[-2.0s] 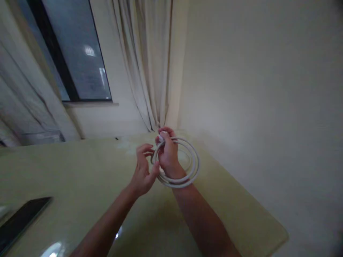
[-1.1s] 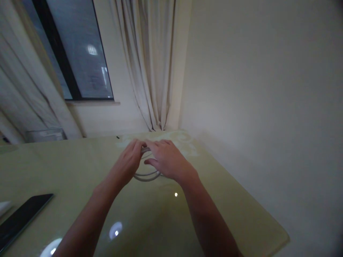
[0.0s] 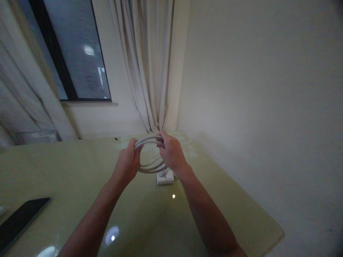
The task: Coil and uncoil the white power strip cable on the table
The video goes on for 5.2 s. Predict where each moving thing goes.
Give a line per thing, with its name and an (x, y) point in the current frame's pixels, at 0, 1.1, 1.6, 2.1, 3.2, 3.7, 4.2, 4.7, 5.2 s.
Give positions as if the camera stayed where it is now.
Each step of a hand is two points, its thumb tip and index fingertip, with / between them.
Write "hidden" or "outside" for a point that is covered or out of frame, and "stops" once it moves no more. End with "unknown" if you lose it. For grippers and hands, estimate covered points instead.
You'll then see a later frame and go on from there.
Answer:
white power strip with cable: (154, 158) (154, 164) (158, 160) (161, 151) (157, 151) (146, 153) stops
left hand: (142, 145)/(140, 150) (134, 139)/(135, 146) (151, 150)/(137, 144) (151, 153)/(161, 153) (146, 151)/(136, 143) (115, 145)/(115, 133) (113, 147)/(122, 134) (122, 146)/(129, 135) (138, 140)/(133, 133)
right hand: (160, 145)/(152, 139) (152, 139)/(153, 134) (164, 127)/(162, 132) unknown

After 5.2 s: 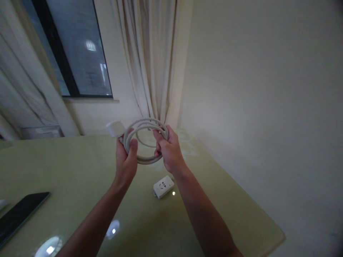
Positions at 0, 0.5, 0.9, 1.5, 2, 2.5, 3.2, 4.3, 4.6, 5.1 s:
white power strip with cable: (146, 150) (149, 155) (150, 161) (120, 151) (146, 157) (143, 153) (147, 144) (99, 132) (112, 140) (122, 146)
left hand: (136, 138)/(132, 130) (139, 137)/(139, 142) (132, 131)/(134, 146) (84, 121)/(86, 142) (143, 161)/(134, 161) (150, 162)/(144, 169) (124, 134)/(129, 127) (29, 126)/(66, 138) (48, 134)/(79, 138) (128, 145)/(120, 139)
right hand: (154, 130)/(158, 133) (147, 134)/(153, 134) (152, 129)/(147, 138) (133, 175)/(143, 163) (156, 133)/(155, 139) unknown

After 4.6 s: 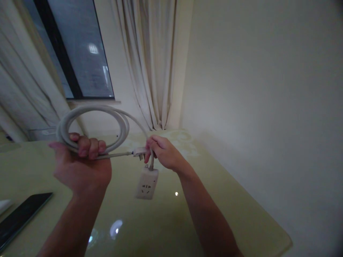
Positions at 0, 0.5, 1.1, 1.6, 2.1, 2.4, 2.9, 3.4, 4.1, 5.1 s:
white power strip with cable: (110, 141) (120, 147) (121, 139) (116, 145) (96, 140) (106, 145) (142, 148) (136, 151) (134, 148) (146, 152)
left hand: (47, 136)/(77, 139) (124, 146)/(117, 140) (142, 148)/(137, 146) (137, 148)/(127, 132) (110, 134)/(101, 134) (110, 144)/(113, 133) (148, 149)/(142, 146) (142, 148)/(138, 146) (144, 144)/(135, 147) (143, 149)/(144, 151)
right hand: (146, 140)/(147, 149) (139, 139)/(139, 146) (148, 141)/(148, 142) (148, 139)/(152, 141) (124, 151)/(131, 161) (131, 145)/(134, 146) (156, 128)/(157, 136) (151, 131)/(150, 138) (149, 134)/(150, 137) (150, 132)/(154, 142)

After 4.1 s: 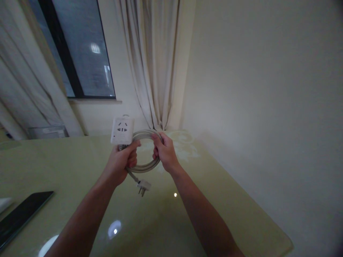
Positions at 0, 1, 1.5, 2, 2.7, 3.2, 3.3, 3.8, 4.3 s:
white power strip with cable: (137, 148) (148, 152) (169, 154) (182, 151) stops
left hand: (147, 144)/(138, 148) (145, 149)/(146, 152) (167, 159)/(163, 158) (169, 160)/(169, 156) (162, 166)/(164, 160) (156, 180)/(154, 189) (149, 178)/(148, 187) (140, 175)/(138, 183) (142, 176)/(141, 185)
right hand: (151, 134)/(152, 138) (153, 133)/(156, 142) (172, 139)/(171, 144) (184, 138)/(186, 138) (170, 181)/(169, 177) (175, 173)/(175, 170) (176, 172)/(176, 169) (174, 170)/(175, 160) (176, 159)/(176, 157)

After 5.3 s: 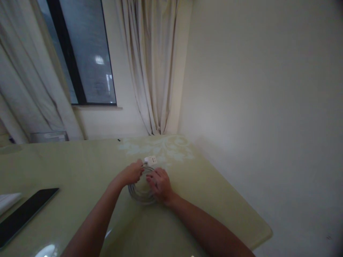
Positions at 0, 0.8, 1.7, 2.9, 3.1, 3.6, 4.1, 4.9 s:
white power strip with cable: (144, 181) (112, 151) (129, 143) (147, 155) (148, 153) (143, 147) (140, 144) (138, 142)
left hand: (142, 171)/(143, 170) (103, 136)/(105, 138) unknown
right hand: (147, 178)/(146, 177) (112, 173)/(118, 178) (183, 128)/(179, 129) (173, 128)/(164, 133) (173, 125)/(166, 131) (177, 126)/(170, 127) (171, 129)/(167, 128) (174, 127)/(169, 128)

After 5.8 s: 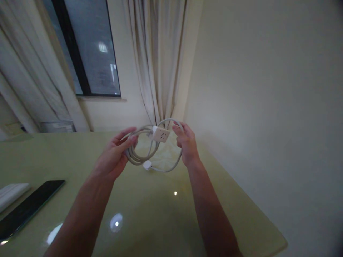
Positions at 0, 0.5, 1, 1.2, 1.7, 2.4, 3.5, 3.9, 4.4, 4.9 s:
white power strip with cable: (153, 144) (152, 143) (154, 141) (157, 141) (160, 144) (151, 148) (155, 158) (158, 157) (138, 160) (133, 164)
left hand: (136, 137)/(133, 129) (132, 133)/(129, 128) (128, 131)/(123, 128) (127, 131)/(125, 129) (144, 143)/(146, 148) (148, 139)/(149, 142) (127, 132)/(131, 129) (165, 155)/(163, 153) (123, 135)/(120, 132) (107, 153)/(103, 154)
right hand: (173, 125)/(173, 124) (168, 128)/(168, 129) (173, 127)/(174, 127) (174, 127)/(175, 125) (172, 128)/(171, 123) (174, 126)/(170, 125) (176, 125)/(177, 127) (165, 130)/(169, 131) (182, 122)/(181, 124) (180, 124)/(181, 120)

